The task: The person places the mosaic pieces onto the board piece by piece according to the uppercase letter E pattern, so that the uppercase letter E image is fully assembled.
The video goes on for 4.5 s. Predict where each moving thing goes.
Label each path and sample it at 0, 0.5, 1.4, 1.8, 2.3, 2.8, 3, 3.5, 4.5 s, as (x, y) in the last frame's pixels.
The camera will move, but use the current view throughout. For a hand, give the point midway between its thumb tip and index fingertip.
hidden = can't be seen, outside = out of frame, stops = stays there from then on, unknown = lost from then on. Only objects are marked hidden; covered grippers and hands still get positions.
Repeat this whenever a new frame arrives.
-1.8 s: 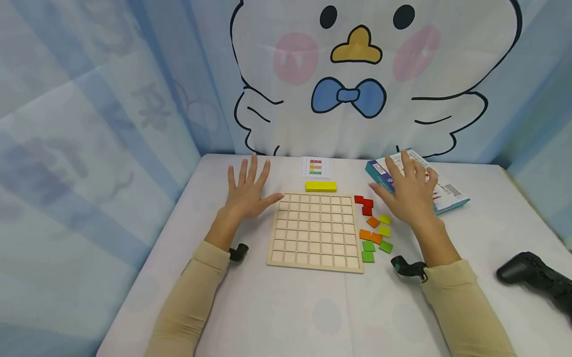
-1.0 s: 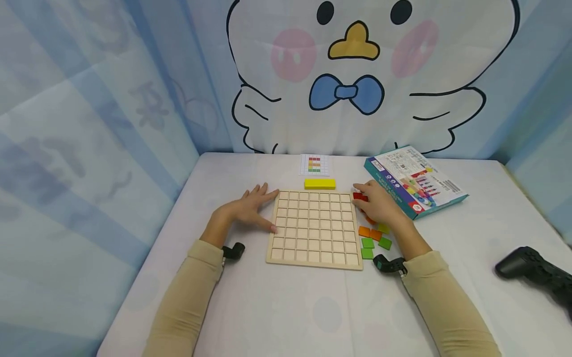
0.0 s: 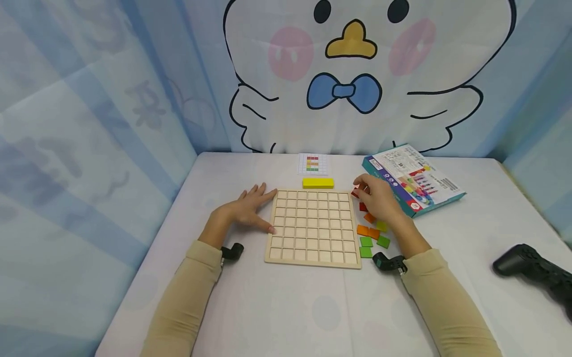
red square tile: (355, 191) (340, 186) (309, 199) (304, 201) stops
right hand: (354, 188) (343, 184) (310, 200) (304, 203) (304, 204) (303, 205) (304, 205) (306, 200) (345, 181)

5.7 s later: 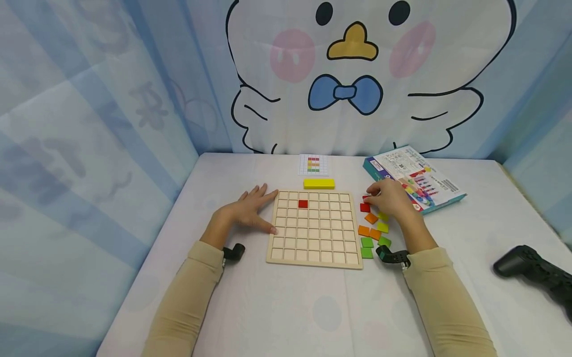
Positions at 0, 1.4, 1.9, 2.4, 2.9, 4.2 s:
red square tile: (366, 197) (363, 192) (359, 185) (349, 183) (340, 183) (316, 202)
right hand: (365, 195) (365, 189) (359, 181) (351, 178) (341, 182) (315, 200)

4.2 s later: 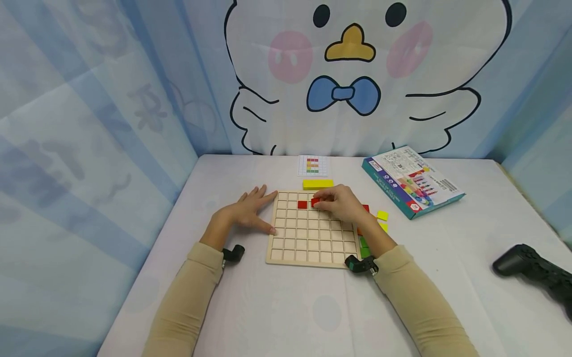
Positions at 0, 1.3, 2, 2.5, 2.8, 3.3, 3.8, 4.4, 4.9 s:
right hand: (315, 201) (314, 201) (335, 189) (348, 185) (354, 191) (359, 201) (360, 207) (360, 203) (359, 194)

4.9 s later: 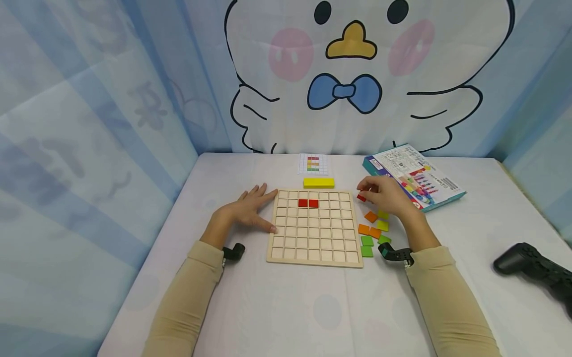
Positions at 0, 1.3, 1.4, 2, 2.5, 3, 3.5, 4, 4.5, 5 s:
red square tile: (361, 197) (338, 193) (337, 191) (326, 199) (324, 202) stops
right hand: (360, 192) (339, 191) (338, 191) (326, 198) (325, 200) (325, 202) (327, 201) (332, 191) (354, 188) (370, 194)

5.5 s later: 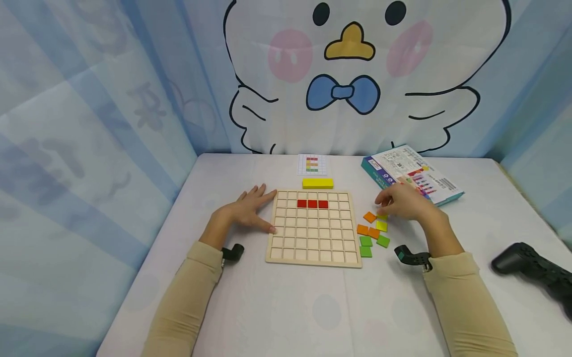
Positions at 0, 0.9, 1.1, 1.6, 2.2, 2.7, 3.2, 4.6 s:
yellow square tile: (382, 215) (379, 212) (378, 209) (377, 200) (354, 192) (337, 194) (320, 194) (302, 207)
right hand: (375, 209) (377, 213) (377, 211) (374, 197) (355, 188) (339, 193) (323, 194) (303, 207)

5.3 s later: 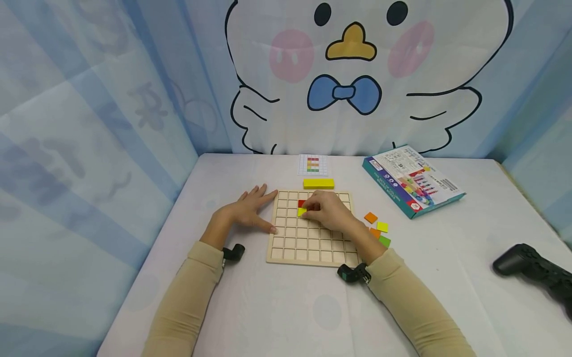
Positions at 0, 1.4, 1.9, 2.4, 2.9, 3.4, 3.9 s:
right hand: (303, 213) (322, 190) (346, 193) (359, 199) (366, 213) stops

